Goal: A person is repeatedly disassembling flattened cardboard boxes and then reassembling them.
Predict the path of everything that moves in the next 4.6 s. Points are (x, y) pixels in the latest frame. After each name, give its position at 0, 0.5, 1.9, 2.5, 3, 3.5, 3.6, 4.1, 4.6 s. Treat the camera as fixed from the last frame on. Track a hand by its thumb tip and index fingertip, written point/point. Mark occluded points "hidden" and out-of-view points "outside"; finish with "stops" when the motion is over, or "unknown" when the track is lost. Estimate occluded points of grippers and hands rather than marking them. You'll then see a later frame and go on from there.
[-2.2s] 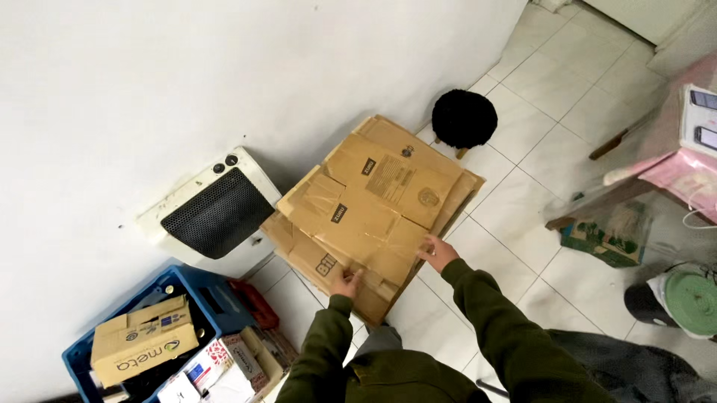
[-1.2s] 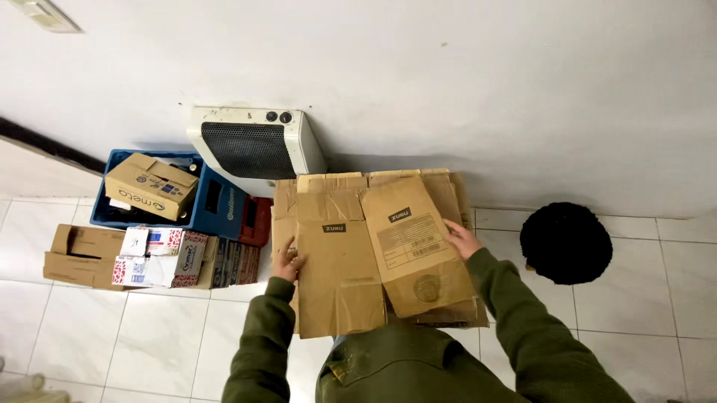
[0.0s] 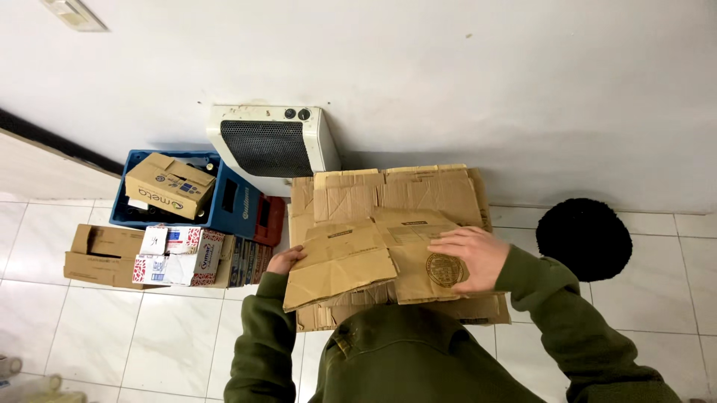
small brown cardboard box: (381, 257) (381, 257) (384, 244) (376, 254) (377, 250) (392, 248) (393, 245) (376, 241) (384, 228)
left hand: (305, 250)/(305, 239) (302, 249)/(301, 238) (304, 244)/(298, 245) (308, 243)/(300, 251) (319, 243)/(314, 245) (384, 242)/(378, 198) (390, 231)/(391, 199) (382, 200)/(373, 197) (351, 219)/(329, 184)
right hand: (452, 291)/(430, 249) (447, 292)/(426, 250) (477, 210)/(485, 202) (415, 288)/(394, 248) (402, 269)/(394, 238) (439, 232)/(442, 196) (438, 229)/(440, 194) (431, 244)/(408, 216) (417, 271)/(455, 230)

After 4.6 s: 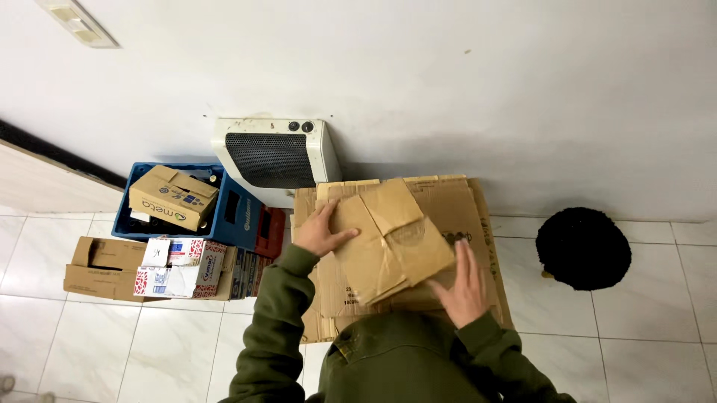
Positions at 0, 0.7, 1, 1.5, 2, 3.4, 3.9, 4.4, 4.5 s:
small brown cardboard box: (390, 241) (407, 243) (403, 263) (397, 270) (398, 267) (384, 263) (376, 228) (377, 252) (377, 253)
left hand: (358, 232)/(335, 198) (422, 294)/(420, 315) (426, 358)/(426, 355) (406, 261)/(408, 218) (392, 226)/(388, 219) (310, 251)/(315, 244) (330, 265)/(325, 245) (352, 299)/(357, 268) (358, 303)/(362, 280)
right hand: (424, 283)/(460, 241) (417, 209)/(429, 194) (395, 237)/(402, 210) (424, 221)/(412, 210) (440, 213)/(426, 202) (455, 230)/(434, 219) (418, 278)/(426, 248) (397, 317)/(395, 279) (396, 317)/(396, 292)

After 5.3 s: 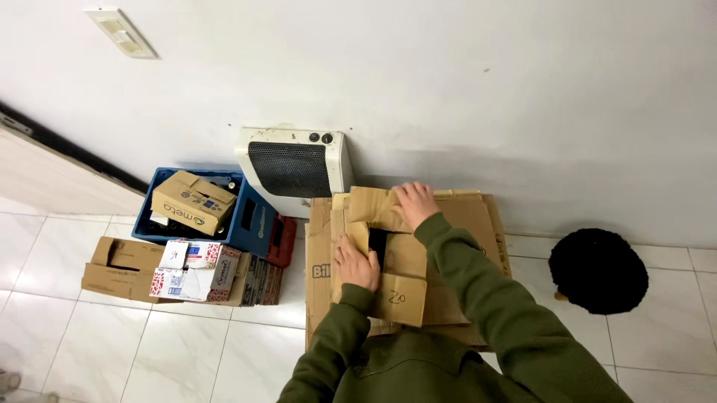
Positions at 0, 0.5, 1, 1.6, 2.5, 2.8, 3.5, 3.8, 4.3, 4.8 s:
small brown cardboard box: (383, 257) (378, 275) (381, 275) (390, 279) (399, 284) (404, 282) (395, 280) (396, 282) (395, 286) (380, 285)
left hand: (372, 254)/(342, 235) (343, 246)/(331, 236) (367, 256)/(353, 237) (360, 252)/(340, 254) (411, 283)/(394, 240) (416, 270)/(405, 235) (394, 242)/(392, 225) (390, 242)/(400, 225) (408, 278)/(411, 257) (329, 272)/(325, 275)
right hand: (393, 209)/(394, 187) (390, 268)/(393, 268) (405, 315)/(425, 290) (411, 263)/(442, 239) (408, 240)/(408, 223) (418, 233)/(414, 218) (423, 287)/(411, 269) (417, 290)/(415, 260) (429, 285)/(422, 260) (417, 270)/(427, 272)

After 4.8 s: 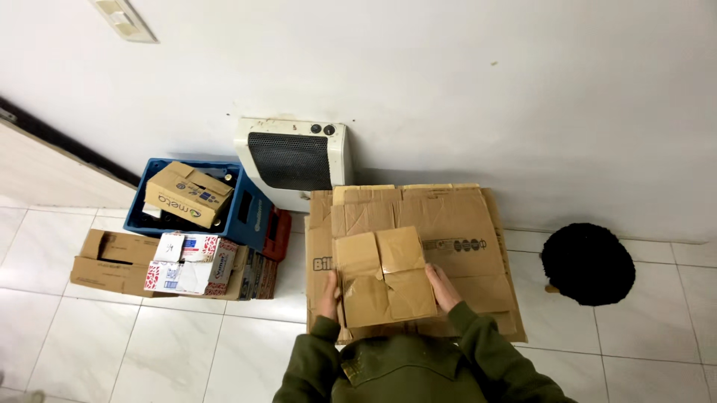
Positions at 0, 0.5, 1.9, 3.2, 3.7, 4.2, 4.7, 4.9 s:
small brown cardboard box: (384, 276) (371, 281) (116, 350) (76, 302) (140, 277) (158, 275) (158, 265) (158, 265)
left hand: (334, 264)/(328, 268) (337, 293)/(322, 271) (68, 391)/(63, 365) (52, 309)/(56, 296) (128, 293)/(127, 278) (139, 292)/(139, 280) (80, 316)/(85, 316) (44, 325)/(49, 325)
right hand: (422, 260)/(430, 263) (407, 283)/(405, 269) (157, 376)/(175, 317) (92, 324)/(119, 302) (144, 298)/(161, 278) (139, 310)/(153, 306) (96, 319)/(118, 310) (75, 333)/(101, 326)

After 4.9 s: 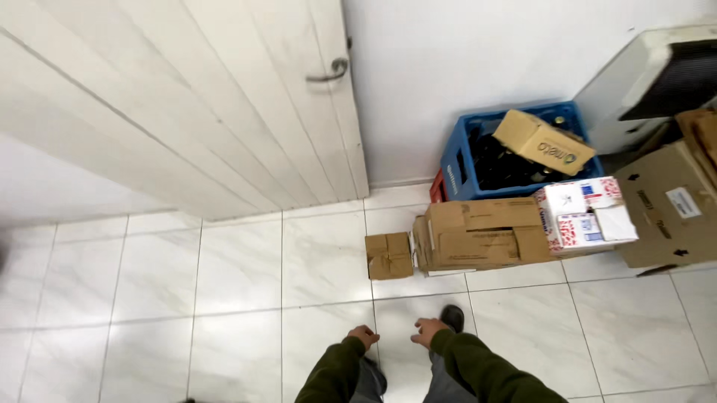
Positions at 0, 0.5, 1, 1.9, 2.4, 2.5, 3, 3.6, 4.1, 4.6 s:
left hand: (386, 332)/(376, 333) (480, 326)/(464, 324) (599, 321)/(578, 320) outside outside outside outside outside outside outside
right hand: (407, 338)/(415, 325) (507, 364)/(510, 355) (654, 360)/(650, 356) outside outside outside outside outside outside outside

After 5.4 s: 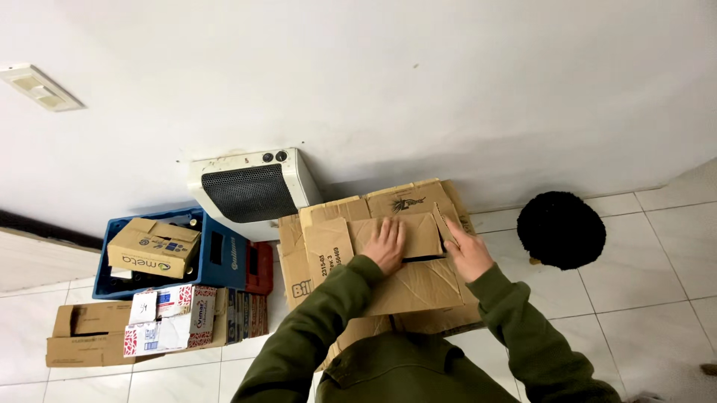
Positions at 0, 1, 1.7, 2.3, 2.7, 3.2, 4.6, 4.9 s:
larger printed brown cardboard box: (383, 266) (380, 251) (403, 282) (382, 291) (375, 292) (380, 291) (379, 266) (380, 261)
left hand: (405, 251)/(405, 221) (345, 243)/(331, 216) (427, 322)/(423, 340) (412, 295)/(416, 248) (420, 249)/(404, 258) (417, 249)/(403, 256) (314, 288)/(312, 279) (327, 280)/(315, 273)
right hand: (449, 242)/(447, 217) (429, 280)/(460, 269) (431, 260)/(420, 228) (434, 242)/(428, 233) (416, 270)/(425, 241) (404, 304)/(412, 273) (443, 292)/(450, 264) (426, 306)/(429, 281)

